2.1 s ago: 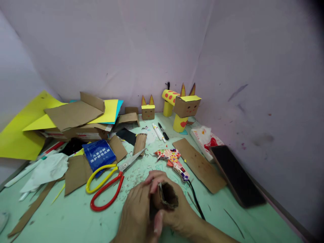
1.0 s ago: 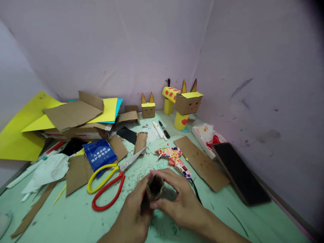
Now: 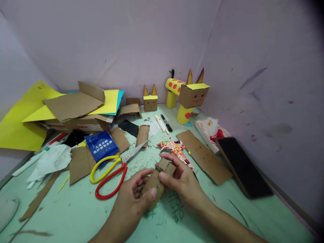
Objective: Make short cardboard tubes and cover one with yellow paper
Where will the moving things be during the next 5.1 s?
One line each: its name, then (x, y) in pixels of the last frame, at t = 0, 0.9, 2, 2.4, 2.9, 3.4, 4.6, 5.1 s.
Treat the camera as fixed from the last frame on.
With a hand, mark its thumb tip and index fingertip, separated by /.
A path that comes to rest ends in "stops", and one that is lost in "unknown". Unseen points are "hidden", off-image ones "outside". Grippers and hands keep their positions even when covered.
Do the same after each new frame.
short cardboard tube: (157, 182) (150, 169) (155, 166) (150, 175) (149, 175) (149, 170) (115, 160) (121, 165)
short cardboard tube: (143, 136) (143, 136) (143, 136) (143, 136) (143, 136) (143, 136) (145, 141) (137, 169)
scissors with red and yellow handles: (119, 163) (119, 163) (98, 164) (85, 171) stops
left hand: (157, 186)/(153, 171) (139, 169)/(132, 176) (104, 160)/(104, 154) (140, 180)/(134, 167) (141, 181)/(134, 175) (133, 173)/(127, 165) (117, 160)/(116, 154) (126, 165)/(121, 152)
right hand: (159, 174)/(161, 156) (169, 158)/(168, 159) (168, 159)/(172, 175) (160, 169)/(166, 182) (161, 170)/(156, 179) (162, 170)/(163, 174) (140, 126)/(141, 124) (153, 166)/(154, 164)

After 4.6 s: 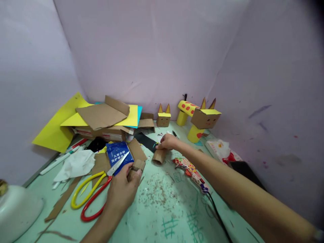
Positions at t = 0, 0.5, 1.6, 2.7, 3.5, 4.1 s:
short cardboard tube: (136, 170) (143, 175) stops
short cardboard tube: (160, 155) (164, 180) (171, 200) (174, 188) (162, 186) (173, 192)
small yellow paper scrap: hidden (175, 182) (180, 200) hidden (196, 179) (168, 172)
left hand: (139, 170)/(135, 164) (149, 176)/(142, 163) (174, 208)/(170, 191) (171, 193)/(162, 177) (164, 185)/(152, 178) (170, 190)/(161, 185)
right hand: (156, 140)/(156, 138) (175, 180)/(177, 178) (179, 204)/(184, 198) (186, 184)/(190, 190) (200, 172)/(204, 192) (180, 202)/(178, 195)

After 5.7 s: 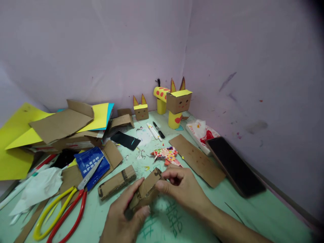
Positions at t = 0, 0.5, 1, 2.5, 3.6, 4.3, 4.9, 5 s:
short cardboard tube: (117, 182) (117, 182) (117, 182) (136, 199) (141, 189) (145, 188) (123, 199) (127, 197)
short cardboard tube: (145, 192) (147, 181) (158, 190) (154, 192) (156, 188) (161, 196) (148, 195) (150, 196)
left hand: (149, 203)/(144, 179) (136, 191)/(128, 183) (143, 204)/(140, 201) (156, 206)/(149, 188) (139, 186)/(143, 174) unknown
right hand: (155, 181)/(159, 188) (160, 178)/(174, 192) (148, 203)/(149, 173) (144, 217)/(140, 188) (151, 175)/(144, 173) (154, 174)/(138, 187) (150, 180)/(162, 211) (150, 178)/(159, 197)

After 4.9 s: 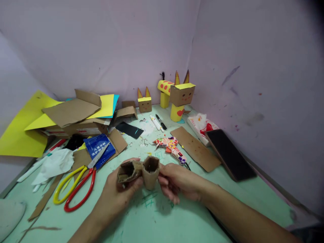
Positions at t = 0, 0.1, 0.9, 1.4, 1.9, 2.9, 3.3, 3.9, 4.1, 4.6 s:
short cardboard tube: (129, 173) (132, 173) (140, 168) (141, 173) (138, 175) (134, 165) (138, 166) (139, 169) (138, 167) (139, 172)
short cardboard tube: (150, 172) (152, 173) (155, 168) (156, 169) (153, 172) (157, 160) (155, 161) (151, 166) (152, 165) (152, 169)
left hand: (143, 176)/(141, 165) (147, 176)/(145, 171) (146, 183)/(146, 173) (148, 187)/(148, 178) (148, 186)/(150, 176) (142, 169)/(141, 171) (142, 167)/(140, 172) (147, 173)/(147, 167) (149, 180)/(147, 163) (153, 184)/(150, 173)
right hand: (153, 161)/(162, 184) (152, 158)/(160, 175) (152, 185)/(148, 171) (153, 186)/(152, 176) (155, 186)/(147, 170) (152, 171)/(151, 152) (153, 161)/(148, 164) (147, 176)/(142, 166) (148, 182)/(141, 165) (151, 186)/(143, 167)

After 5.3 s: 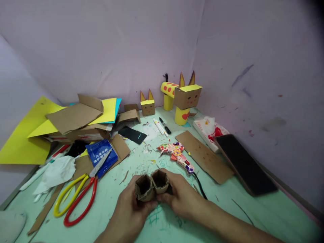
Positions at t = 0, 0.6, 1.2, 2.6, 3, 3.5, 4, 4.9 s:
short cardboard tube: (145, 188) (133, 182) (120, 162) (113, 165) stops
short cardboard tube: (160, 182) (165, 174) (163, 183) (155, 179) (147, 191) (149, 190) (160, 192) (157, 186)
left hand: (158, 198)/(156, 187) (149, 189)/(141, 179) (126, 170)/(113, 161) (139, 187)/(131, 187) (149, 196)/(150, 181) (151, 196)/(151, 179) (155, 205)/(160, 185) (150, 189)/(151, 196)
right hand: (160, 198)/(152, 187) (159, 196)/(157, 171) (165, 175)/(158, 170) (164, 169)/(172, 180) (156, 187)/(159, 194) (158, 194)/(152, 186) (156, 199)/(157, 201) (153, 189)/(155, 185)

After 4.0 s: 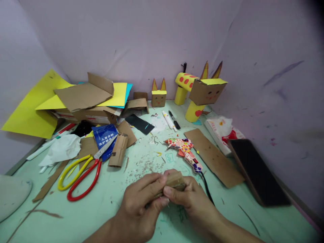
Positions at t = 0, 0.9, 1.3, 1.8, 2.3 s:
short cardboard tube: (118, 151) (118, 151) (118, 151) (125, 148) (146, 168)
short cardboard tube: (169, 185) (165, 179) (156, 170) (144, 184) (157, 180)
left hand: (161, 197)/(171, 178) (157, 180)/(157, 187) (146, 174)/(142, 183) (125, 155)/(121, 143) (146, 168)/(148, 159)
right hand: (164, 191)/(164, 193) (161, 181)/(161, 177) (171, 168)/(167, 171) (155, 179)/(158, 167) (167, 164)/(168, 156)

